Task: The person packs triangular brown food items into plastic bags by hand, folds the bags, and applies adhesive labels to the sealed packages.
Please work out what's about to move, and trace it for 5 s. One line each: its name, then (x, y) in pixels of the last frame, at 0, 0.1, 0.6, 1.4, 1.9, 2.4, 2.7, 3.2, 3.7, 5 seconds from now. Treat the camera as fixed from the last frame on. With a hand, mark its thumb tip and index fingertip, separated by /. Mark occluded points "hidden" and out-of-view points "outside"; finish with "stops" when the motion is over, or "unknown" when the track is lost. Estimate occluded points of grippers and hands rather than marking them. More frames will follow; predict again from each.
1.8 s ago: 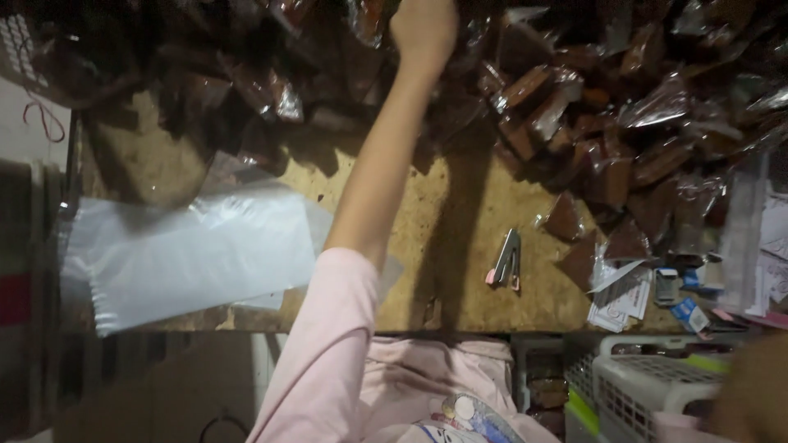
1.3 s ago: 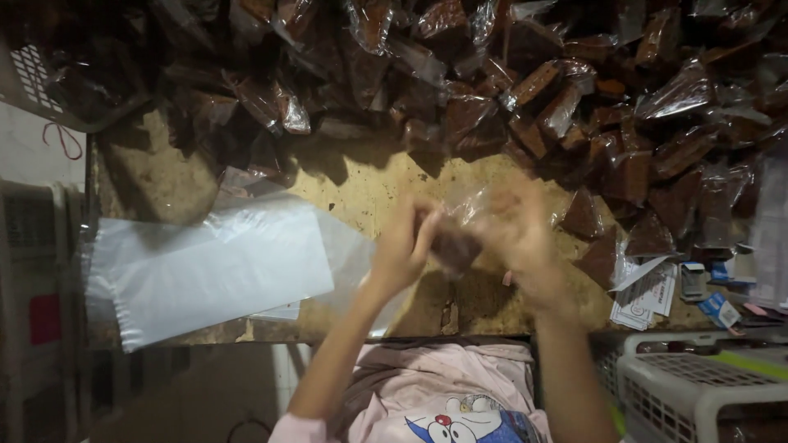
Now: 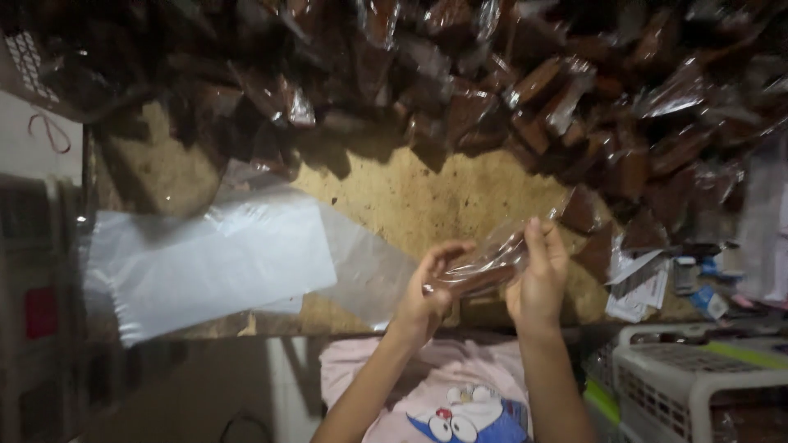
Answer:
metal stapler with pink tips: (520, 241) (520, 241) (520, 241) (520, 241) (520, 241) (525, 238) (533, 216) (513, 177) outside (536, 220)
wrapped brown cake triangle: (478, 271) (486, 260) (420, 250) (442, 271) (445, 268) (451, 259) (466, 268) (466, 237) (407, 172) (407, 172)
left hand: (462, 281)/(458, 243) (471, 283)/(462, 252) (425, 231)/(406, 242) (440, 270)/(455, 260) (450, 245)/(450, 246) (444, 236)/(444, 231) (467, 247)/(465, 244) (464, 220)/(462, 208) (459, 179)/(450, 160) (463, 237)/(463, 232)
right hand: (537, 218)/(529, 233) (542, 219)/(532, 231) (452, 258)/(469, 230) (473, 254)/(494, 209) (457, 258)/(454, 240) (508, 237)/(533, 234) (556, 187)/(532, 203) (517, 147)/(507, 173) outside (577, 189)/(541, 207)

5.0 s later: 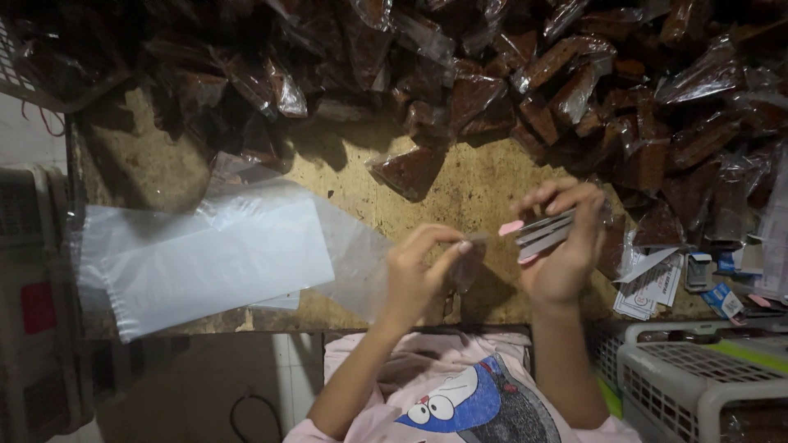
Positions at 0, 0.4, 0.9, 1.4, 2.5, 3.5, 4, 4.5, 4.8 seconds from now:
metal stapler with pink tips: (544, 233) (524, 225) (454, 62) (503, 248) (563, 233) (539, 190) (545, 200) stops
wrapped brown cake triangle: (464, 262) (478, 266) (461, 203) (461, 203) (461, 203) (461, 203) (465, 200) (507, 244) (555, 306)
wrapped brown cake triangle: hidden hidden (413, 39) (456, 255) (470, 243) (453, 265) (402, 269) (411, 272) (420, 310)
left hand: (466, 244)/(466, 239) (484, 245)/(481, 240) (430, 186)/(409, 150) (478, 276)/(471, 253) (475, 230)/(469, 226) (445, 240)/(451, 226) (386, 260)/(386, 235) (417, 283)/(398, 245) (415, 317)/(422, 306)
right hand: (591, 200)/(550, 216) (577, 204)/(512, 215) (428, 70)/(441, 83) (462, 276)/(462, 211) (637, 194)/(573, 216) (545, 184)/(555, 183) (462, 222)/(474, 194) (510, 253)/(504, 226) (580, 287)/(552, 252)

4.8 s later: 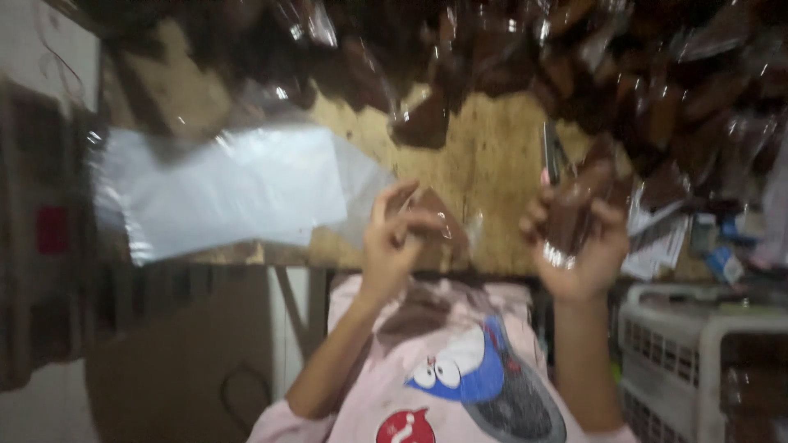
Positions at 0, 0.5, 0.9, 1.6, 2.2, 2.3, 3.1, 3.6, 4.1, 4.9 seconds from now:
wrapped brown cake triangle: (420, 119) (420, 119) (420, 119) (420, 119) (420, 119) (420, 119) (420, 119) (420, 119) (420, 119) (438, 117)
wrapped brown cake triangle: (566, 221) (517, 186) (505, 185) (505, 184) (506, 197) (493, 199) (450, 242) (434, 207) (413, 199) hidden
wrapped brown cake triangle: (435, 224) (517, 194) (505, 191) (505, 191) (506, 203) (493, 205) (449, 245) (434, 211) (413, 203) hidden
wrapped brown cake triangle: hidden hidden hidden hidden hidden hidden (501, 46) (501, 46) (501, 46) (505, 85)
left hand: (428, 235)/(437, 216) (413, 224)/(405, 212) (399, 210)/(391, 216) (399, 200)/(367, 229) (434, 220)/(405, 212) (420, 233)/(405, 220) (398, 225)/(403, 223) (421, 235)/(422, 233) (431, 245)/(428, 239) (465, 136)/(437, 87)
right hand: (592, 200)/(566, 173) (482, 208)/(515, 175) (484, 201)/(529, 162) (485, 201)/(527, 163) (477, 214)/(522, 166) (478, 226)/(510, 178) (466, 274)/(450, 220) (434, 224)/(441, 203) (432, 217)/(429, 204) (496, 76)/(509, 60)

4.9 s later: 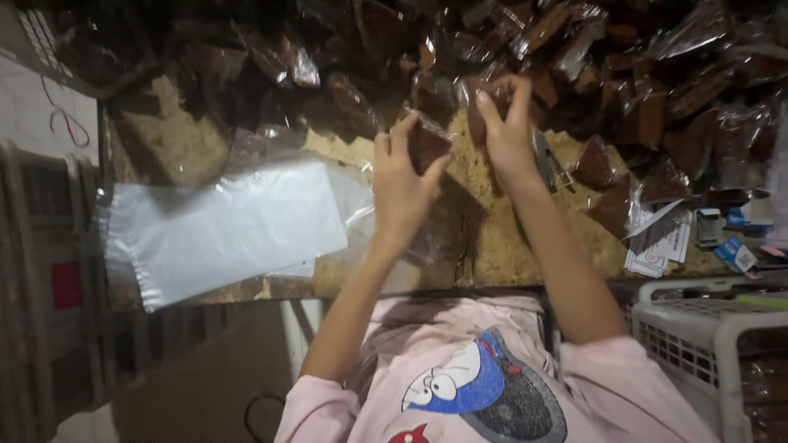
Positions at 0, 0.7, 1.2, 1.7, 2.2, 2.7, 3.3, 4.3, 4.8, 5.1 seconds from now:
wrapped brown cake triangle: (426, 144) (463, 246) (447, 255) (435, 266) hidden hidden hidden hidden hidden hidden
long clear plastic bag: (367, 215) (375, 206) (381, 213) (385, 221) (380, 219) (395, 178) (411, 180) (405, 201) (420, 203) (420, 203)
wrapped brown cake triangle: (488, 108) (474, 247) (456, 253) (441, 271) hidden hidden hidden hidden hidden hidden
left hand: (454, 162)/(422, 117) (460, 243)/(428, 197) (465, 295)/(447, 223) (438, 298)/(430, 232) (444, 288)/(424, 215) (407, 239)/(412, 219) (411, 218)/(422, 203) (448, 186)/(440, 156) (424, 106)/(403, 79) (427, 98)/(413, 96)
right hand: (478, 100)/(490, 84) (459, 275)/(466, 228) (448, 278)/(452, 233) (427, 240)/(425, 233) (438, 229)/(437, 228) (454, 249)/(454, 243) (453, 235)/(464, 210) (445, 242)/(446, 232) (457, 82)/(481, 58) (483, 119)/(495, 84)

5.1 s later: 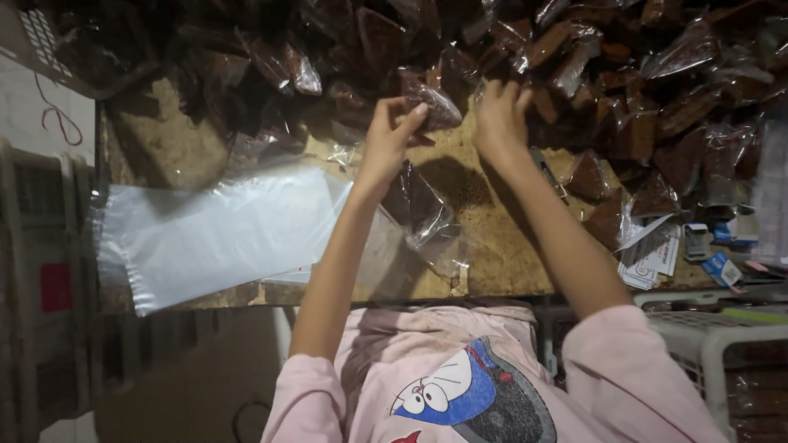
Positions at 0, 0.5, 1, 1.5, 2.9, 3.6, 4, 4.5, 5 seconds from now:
long clear plastic bag: (412, 199) (412, 199) (411, 200) (412, 196) (400, 204) (414, 202) (414, 202) (397, 207) (394, 202)
wrapped brown cake triangle: (431, 103) (455, 156) (503, 208) (461, 262) hidden hidden hidden hidden hidden
wrapped brown cake triangle: (490, 98) (540, 174) (512, 206) (466, 262) hidden hidden hidden hidden hidden
wrapped brown cake triangle: hidden (453, 86) (453, 86) (453, 86) (453, 86) (446, 104) (454, 142) (517, 249) (486, 264)
wrapped brown cake triangle: hidden (508, 118) (508, 118) (508, 118) (508, 118) (499, 125) (470, 151) (522, 255) (492, 268)
left hand: (425, 111)/(411, 108) (456, 189)/(447, 146) (458, 244)/(457, 197) (452, 251)/(455, 247) (438, 225)/(425, 190) (421, 120)/(422, 105) (430, 157)/(436, 150) (469, 262)/(449, 220) (479, 288)/(477, 245)
right hand: (478, 131)/(491, 97) (539, 167)/(538, 161) (474, 213)/(519, 171) (456, 284)/(450, 265) (471, 229)/(472, 238) (482, 156)/(497, 126) (463, 189)/(466, 160) (508, 270)/(524, 237) (471, 271)/(492, 241)

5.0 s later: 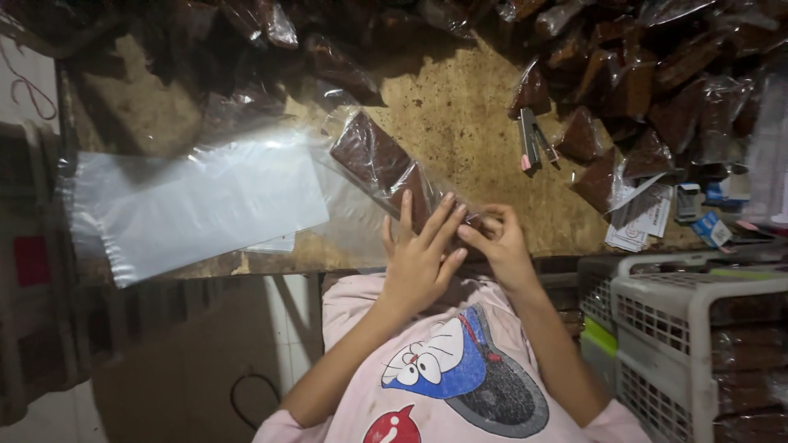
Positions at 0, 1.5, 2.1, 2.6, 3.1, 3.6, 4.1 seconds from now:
long clear plastic bag: (382, 166) (393, 150) (392, 132) (392, 129) (400, 123) (390, 143) (396, 142)
white printed paper label: (634, 212) (634, 212) (634, 212) (634, 212) (634, 212) (643, 201) (628, 186)
left hand: (469, 253)/(468, 209) (415, 224)/(417, 214) (397, 209)/(403, 198) (399, 200)/(403, 188) (410, 194)/(415, 178) (410, 236)/(411, 222) (424, 250)/(419, 225)
right hand: (461, 237)/(483, 207) (441, 245)/(456, 232) (423, 267)/(418, 253) (415, 239)/(411, 238) (424, 214)/(419, 206) (623, 206)/(639, 199) (641, 191)/(652, 185)

